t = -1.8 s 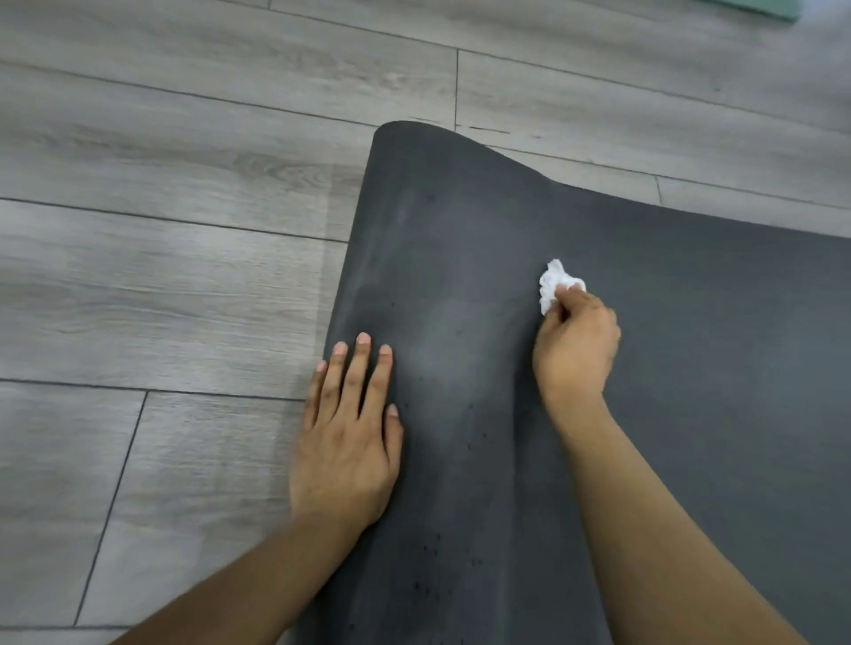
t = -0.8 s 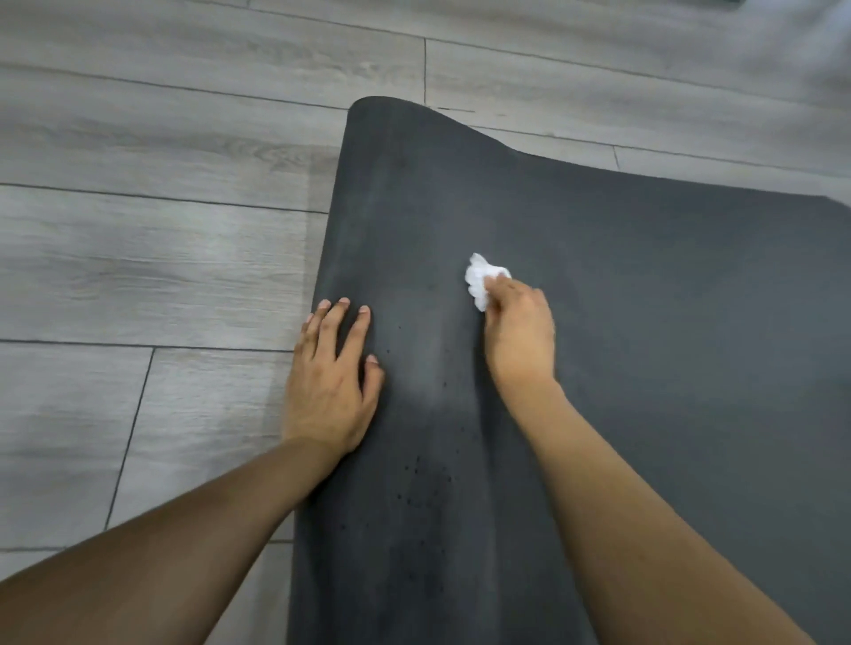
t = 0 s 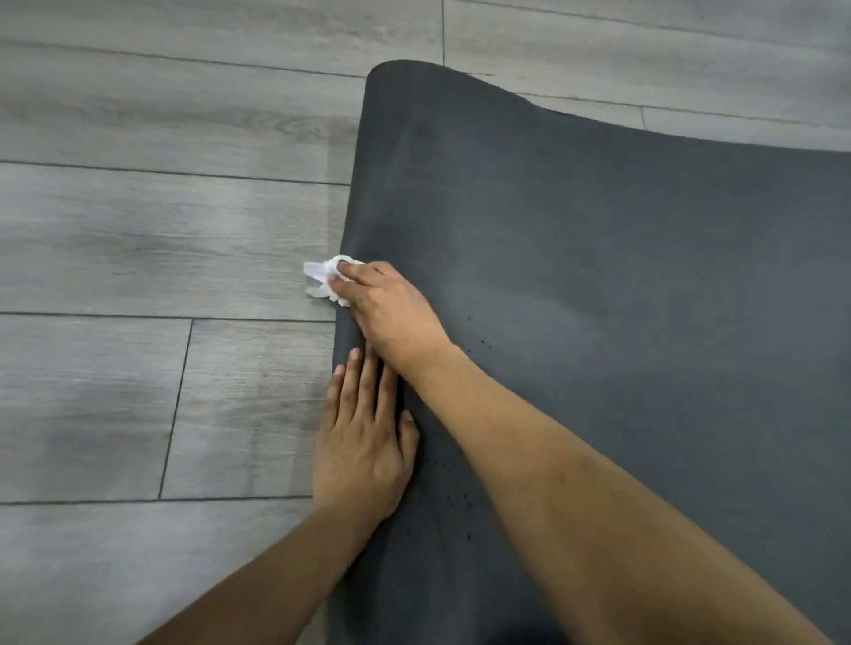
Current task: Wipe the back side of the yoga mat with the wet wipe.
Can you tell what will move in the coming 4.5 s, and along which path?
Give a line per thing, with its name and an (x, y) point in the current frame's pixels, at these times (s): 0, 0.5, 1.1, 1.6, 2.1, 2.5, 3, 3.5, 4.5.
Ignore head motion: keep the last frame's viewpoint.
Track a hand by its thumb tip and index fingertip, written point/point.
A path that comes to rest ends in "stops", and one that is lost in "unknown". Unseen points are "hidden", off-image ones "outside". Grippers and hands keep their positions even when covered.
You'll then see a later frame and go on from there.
white wet wipe: (331, 278) (469, 269) (532, 295) (628, 362) (613, 356) (396, 341) (358, 367) (421, 383) (481, 437)
left hand: (400, 409)/(380, 358) (399, 410)/(380, 352) (398, 409)/(381, 353) (381, 416)/(381, 375) (379, 524)/(375, 456) (377, 511)/(375, 448) (378, 511)/(378, 448) (375, 525)/(381, 448) outside/(370, 580)
right hand: (363, 298)/(344, 278) (472, 289)/(461, 279) (530, 317)/(518, 309) (634, 389)/(621, 380) (616, 379)/(608, 360) (407, 366)/(395, 340) (374, 398)/(362, 372) (425, 407)/(413, 388) (486, 462)/(469, 435)

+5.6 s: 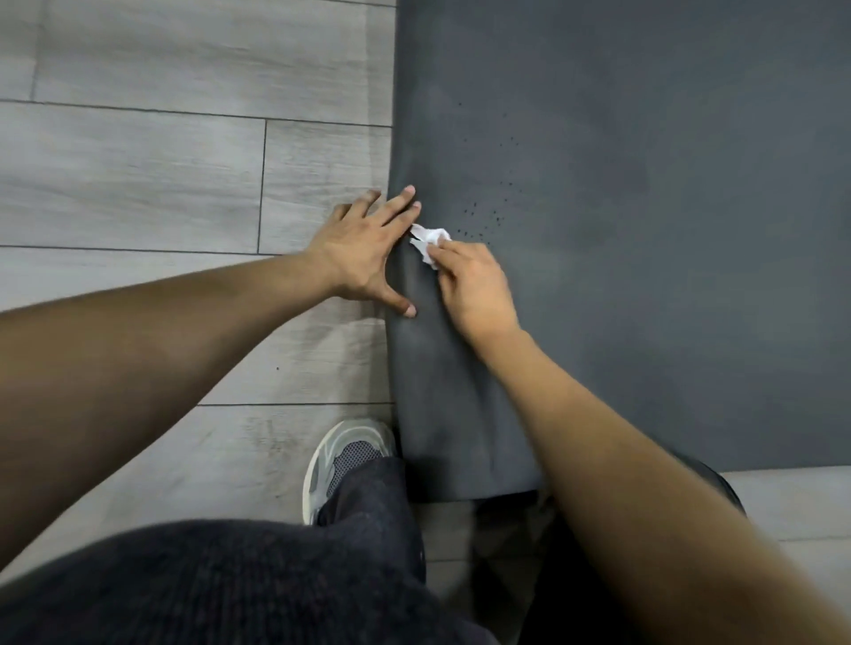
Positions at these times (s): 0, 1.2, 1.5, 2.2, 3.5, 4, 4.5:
white wet wipe: (429, 243) (444, 364) (458, 398) (643, 255) (502, 352) (556, 368) (637, 417)
left hand: (416, 314)/(415, 203) (426, 322)/(422, 269) (438, 382)/(426, 267) (440, 382)/(426, 269) (441, 387)/(472, 282) (431, 378)/(478, 287) (426, 372)/(472, 285)
right hand: (456, 269)/(442, 251) (469, 398)/(450, 391) (482, 407)/(464, 396) (643, 279)/(629, 265) (512, 378)/(505, 353) (538, 405)/(542, 378) (623, 447)/(636, 419)

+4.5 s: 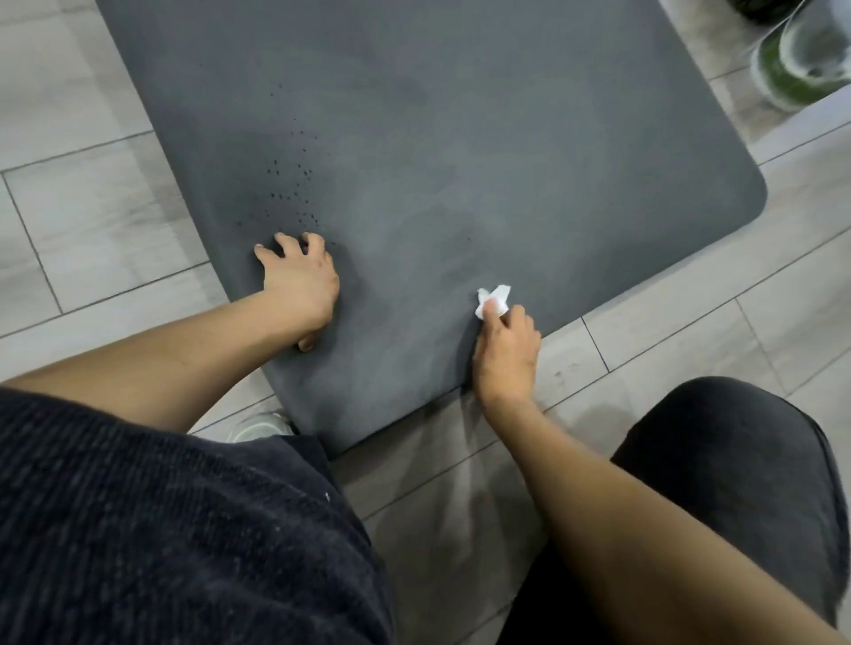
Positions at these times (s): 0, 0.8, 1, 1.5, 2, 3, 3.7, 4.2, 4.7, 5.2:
white wet wipe: (493, 301) (375, 304) (434, 225) (365, 69) outside outside outside outside outside outside
left hand: (292, 350)/(300, 251) (320, 330)/(309, 242) (330, 302)/(309, 238) (305, 192)/(286, 153) (341, 2)/outside outside outside outside outside outside
right hand: (493, 331)/(494, 303) (386, 327)/(377, 304) (444, 249)/(433, 230) (376, 79)/(368, 44) outside outside outside outside outside outside

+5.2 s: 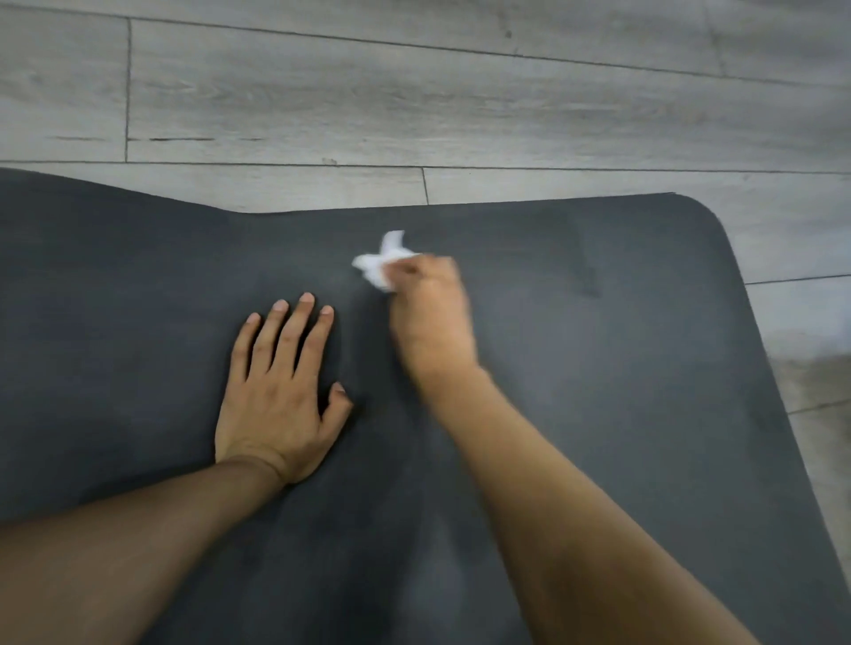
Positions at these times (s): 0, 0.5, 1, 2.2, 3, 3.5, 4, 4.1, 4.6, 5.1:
white wet wipe: (384, 263) (535, 261) (571, 296) (560, 341) (522, 378) (596, 390) (560, 437) (611, 428) (493, 507) outside
left hand: (333, 382)/(316, 311) (336, 380)/(317, 310) (334, 490)/(299, 429) (329, 550)/(300, 472) (327, 549)/(295, 473) (329, 547)/(297, 472) (322, 548)/(298, 474) (321, 547)/(295, 491) outside outside
right hand: (410, 296)/(388, 281) (515, 285)/(496, 265) (596, 329)/(564, 297) (565, 373)/(546, 349) (517, 399)/(508, 379) (596, 422)/(582, 393) (570, 472)/(552, 448) (611, 462)/(593, 437) (512, 534)/(491, 508) outside

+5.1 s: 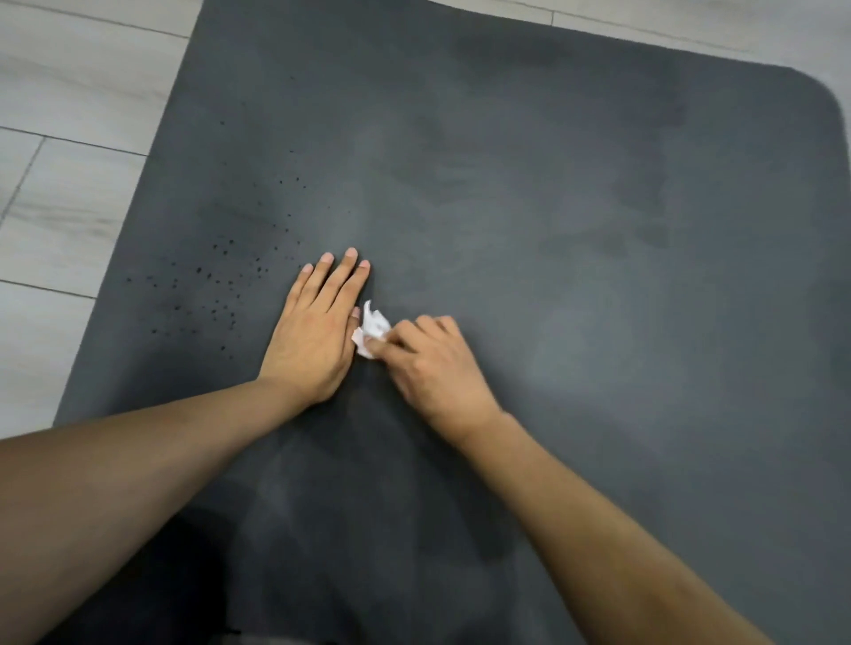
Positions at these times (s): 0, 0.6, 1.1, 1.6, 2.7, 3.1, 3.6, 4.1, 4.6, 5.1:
white wet wipe: (372, 331) (505, 280) (510, 267) (649, 234) (345, 507) (423, 372) (512, 335) (418, 529) (522, 371) (506, 346)
left hand: (352, 309)/(357, 264) (353, 309)/(357, 264) (352, 309)/(357, 259) (354, 308)/(359, 260) (341, 367)/(349, 327) (338, 368)/(347, 327) (355, 378)/(360, 330) (406, 394)/(427, 346) (408, 393)/(424, 346) (474, 329)/(481, 288)
right hand: (410, 339)/(395, 328) (493, 317)/(485, 305) (528, 283)/(527, 280) (673, 241)/(658, 228) (362, 498)/(371, 484) (442, 378)/(437, 369) (530, 342)/(520, 331) (444, 522)/(436, 505) (551, 365)/(545, 351) (517, 374)/(508, 350)

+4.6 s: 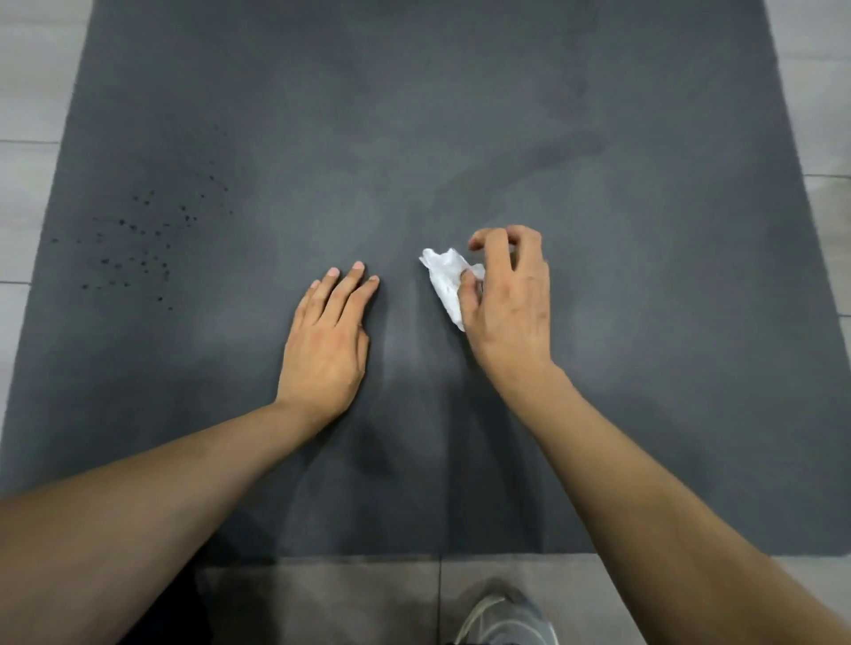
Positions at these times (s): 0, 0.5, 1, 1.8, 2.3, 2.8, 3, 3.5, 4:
white wet wipe: (451, 281) (441, 267) (475, 215) (610, 189) (439, 316) (324, 518) (440, 347) (405, 481) (400, 511)
left hand: (351, 324)/(364, 280) (405, 253)/(410, 215) (426, 243)/(431, 200) (413, 268)/(416, 223) (356, 324)/(368, 285) (347, 336)/(358, 293) (350, 334)/(361, 291) (348, 340)/(362, 291) (420, 373)/(448, 323)
right hand: (476, 269)/(471, 258) (456, 292)/(445, 271) (499, 243)/(486, 221) (625, 218)/(605, 200) (459, 329)/(443, 312) (359, 525)/(344, 510) (483, 357)/(468, 344) (434, 486)/(417, 470) (446, 524)/(429, 499)

